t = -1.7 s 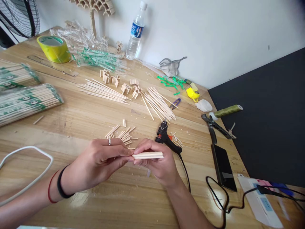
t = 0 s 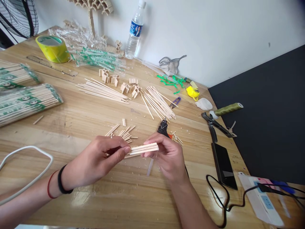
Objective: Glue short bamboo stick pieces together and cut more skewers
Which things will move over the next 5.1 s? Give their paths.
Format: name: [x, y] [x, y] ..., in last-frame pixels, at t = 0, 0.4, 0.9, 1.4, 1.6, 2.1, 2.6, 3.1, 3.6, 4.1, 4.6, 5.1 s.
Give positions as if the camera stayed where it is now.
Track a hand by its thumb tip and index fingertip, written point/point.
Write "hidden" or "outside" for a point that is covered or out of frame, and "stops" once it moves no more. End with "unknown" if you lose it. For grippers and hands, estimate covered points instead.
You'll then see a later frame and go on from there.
flat bundle of short bamboo sticks: [143, 149] [141, 148] [138, 149] [139, 150] [139, 151] [139, 152] [139, 153] [140, 153] [138, 143] [134, 137] [131, 128] [132, 126]
black hot glue gun: [163, 130] [163, 130] [163, 130] [163, 130] [163, 130] [163, 130] [163, 130] [163, 130] [163, 130] [163, 130] [162, 133] [190, 131]
left hand: [128, 148]/[127, 160] [130, 152]/[131, 153] [127, 151]/[132, 151] [127, 153]/[132, 153] [127, 153]/[131, 154] [127, 154]/[131, 153] [127, 155]/[132, 156] [127, 155]/[133, 155] [129, 149]/[128, 159] [129, 144]/[124, 156] [125, 139]/[129, 141] [119, 134]/[126, 132]
right hand: [142, 153]/[145, 147] [142, 152]/[145, 146] [145, 154]/[147, 144] [146, 156]/[150, 148] [145, 156]/[149, 149] [138, 158]/[140, 149] [136, 158]/[139, 152] [137, 158]/[139, 152] [137, 149]/[139, 147] [150, 134]/[147, 143] [170, 142]/[166, 135] [172, 131]/[175, 136]

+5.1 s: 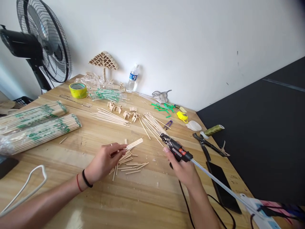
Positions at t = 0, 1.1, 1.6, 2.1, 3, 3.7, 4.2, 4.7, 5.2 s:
black hot glue gun: [176, 148] [152, 172] [152, 170] [153, 169] [158, 165] [162, 163] [153, 169] [151, 169] [155, 167]
right hand: [164, 149]/[168, 153] [141, 169]/[146, 174] [141, 169]/[148, 175] [142, 167]/[148, 174] [146, 162]/[151, 171] [149, 159]/[154, 169] [143, 166]/[147, 169] [140, 167]/[147, 172] [144, 164]/[149, 171]

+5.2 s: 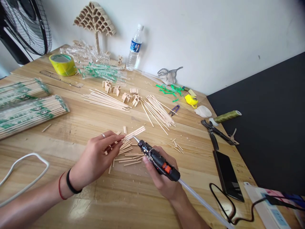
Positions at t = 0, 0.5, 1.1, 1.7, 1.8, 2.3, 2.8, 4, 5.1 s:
black hot glue gun: [159, 161] [163, 158] [168, 156] [161, 156] [160, 157] [152, 161] [154, 160] [156, 160] [164, 159]
left hand: [121, 143]/[128, 140] [121, 142]/[128, 140] [121, 143]/[127, 140] [122, 145]/[128, 143] [122, 144]/[129, 143] [122, 144]/[129, 142] [122, 144]/[129, 142] [122, 144]/[126, 147] [122, 145]/[124, 149]
right hand: [145, 157]/[151, 164] [148, 154]/[155, 162] [152, 152]/[158, 161] [149, 150]/[151, 154] [148, 151]/[150, 154] [143, 157]/[146, 162] [144, 155]/[147, 161] [145, 156]/[147, 160] [150, 151]/[153, 158]

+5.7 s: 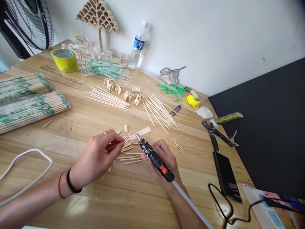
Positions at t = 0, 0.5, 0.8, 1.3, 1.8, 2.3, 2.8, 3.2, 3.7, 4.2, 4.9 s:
black hot glue gun: [156, 160] [152, 163] [158, 159] [164, 159] [159, 160] [159, 161] [158, 163] [156, 164] [160, 163] [154, 164] [158, 161]
right hand: [143, 153]/[149, 160] [142, 157]/[146, 162] [145, 152]/[150, 159] [149, 152]/[154, 157] [145, 154]/[150, 159] [145, 155]/[150, 160] [143, 158]/[150, 165] [142, 159]/[151, 166] [145, 157]/[154, 165] [140, 159]/[144, 162] [145, 155]/[149, 160]

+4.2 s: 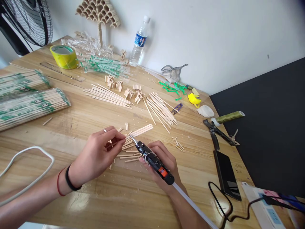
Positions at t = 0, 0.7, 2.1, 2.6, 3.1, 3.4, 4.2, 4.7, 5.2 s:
black hot glue gun: [155, 162] [159, 159] [161, 154] [164, 150] [159, 152] [164, 151] [170, 154] [170, 155] [165, 157]
left hand: [123, 140]/[126, 144] [123, 141]/[126, 145] [123, 140]/[125, 144] [124, 139]/[127, 142] [124, 139]/[126, 141] [124, 139]/[125, 140] [122, 137]/[122, 138] stops
right hand: [141, 157]/[145, 160] [146, 153]/[150, 158] [150, 149]/[155, 153] [156, 146]/[162, 150] [152, 150]/[157, 154] [156, 148]/[161, 151] [158, 148]/[165, 156] [158, 148]/[166, 157] [155, 153]/[162, 158]

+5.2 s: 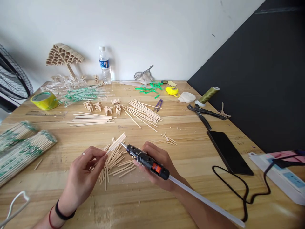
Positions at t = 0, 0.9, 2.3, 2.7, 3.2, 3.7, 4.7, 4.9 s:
black hot glue gun: [147, 162] [142, 162] [141, 169] [141, 170] [144, 165] [149, 161] [138, 168] [136, 169]
right hand: [138, 161]/[144, 164] [134, 161]/[139, 163] [132, 170]/[139, 171] [131, 169]/[141, 172] [133, 166]/[143, 169] [137, 159]/[147, 165] [130, 165]/[135, 168] [130, 166]/[133, 168]

